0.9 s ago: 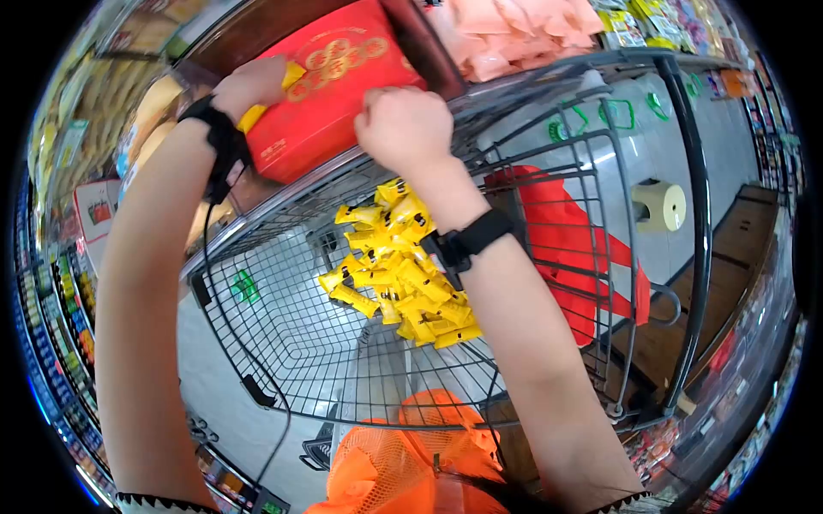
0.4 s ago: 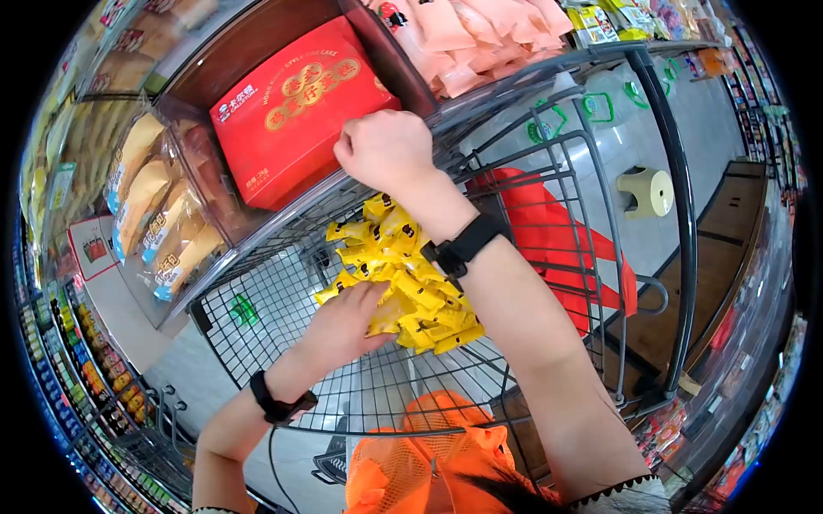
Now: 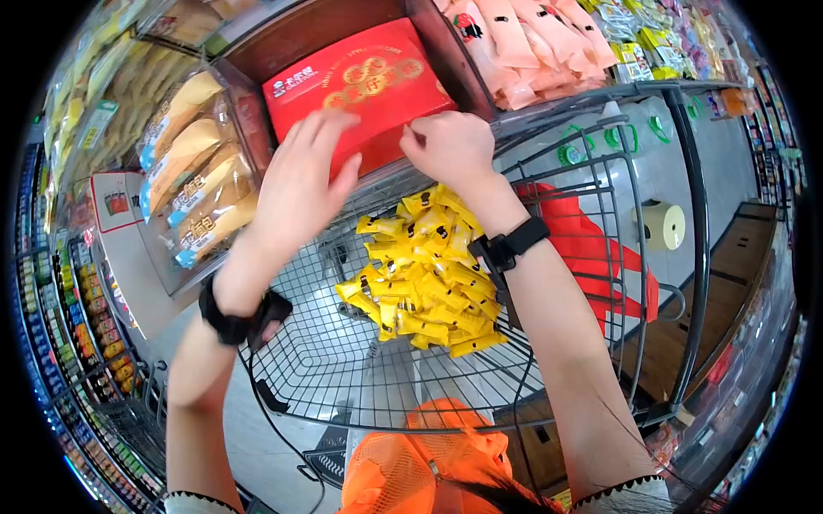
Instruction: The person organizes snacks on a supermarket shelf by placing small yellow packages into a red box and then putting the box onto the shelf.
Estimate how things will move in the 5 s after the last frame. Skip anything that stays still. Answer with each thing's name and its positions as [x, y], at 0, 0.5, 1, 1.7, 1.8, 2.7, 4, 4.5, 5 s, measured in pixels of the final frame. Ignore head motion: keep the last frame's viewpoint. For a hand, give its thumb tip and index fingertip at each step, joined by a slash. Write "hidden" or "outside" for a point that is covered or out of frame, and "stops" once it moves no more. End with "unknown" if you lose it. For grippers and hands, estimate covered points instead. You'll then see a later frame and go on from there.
red egg cake gift box: [360, 96] [355, 105] [358, 106] [327, 85] [322, 74] [679, 126] [651, 129] [665, 145] [672, 149]
large handful of yellow snack packets: hidden hidden hidden [391, 127] [391, 127] [412, 110] [404, 95] [441, 141] [460, 291]
left hand: [353, 158]/[354, 114] [344, 109]/[291, 95] [297, 68]/[290, 86] [164, 131]/[189, 109] [146, 142]/[180, 112] [403, 136]/[415, 111] [403, 98]/[403, 62] [441, 191]/[454, 118] [463, 310]/[445, 289]
right hand: [408, 127]/[422, 135] [415, 100]/[441, 96] [413, 69]/[425, 73] outside outside [775, 236]/[765, 209] [757, 246]/[746, 218] [754, 247]/[743, 220] [750, 258]/[743, 230]

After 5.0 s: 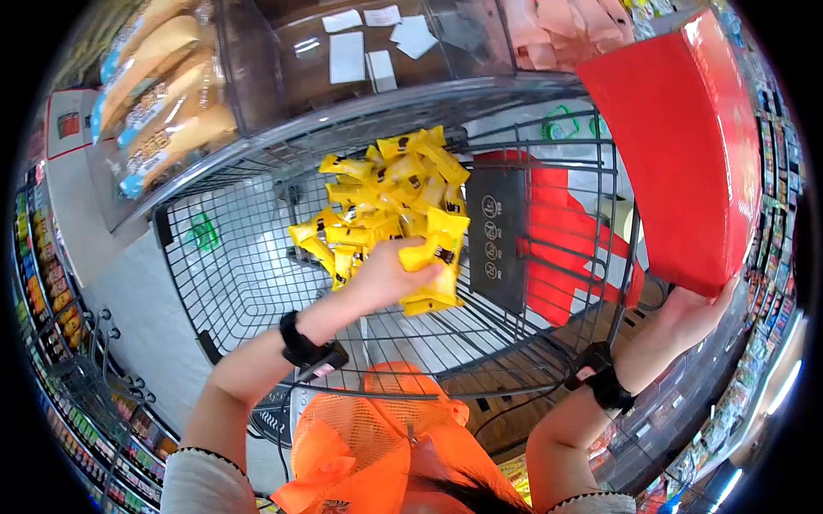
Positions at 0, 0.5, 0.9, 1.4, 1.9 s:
red egg cake gift box: [682, 154] [681, 74] outside outside outside
left hand: [441, 268]/[419, 243] [343, 227]/[328, 157] [262, 126]/[225, 50] [267, 122]/[200, 68] [253, 112]/[203, 64]
right hand: [735, 274]/[730, 247] [763, 278]/[762, 237] [648, 62]/[647, 23] [468, 218]/[508, 171] outside

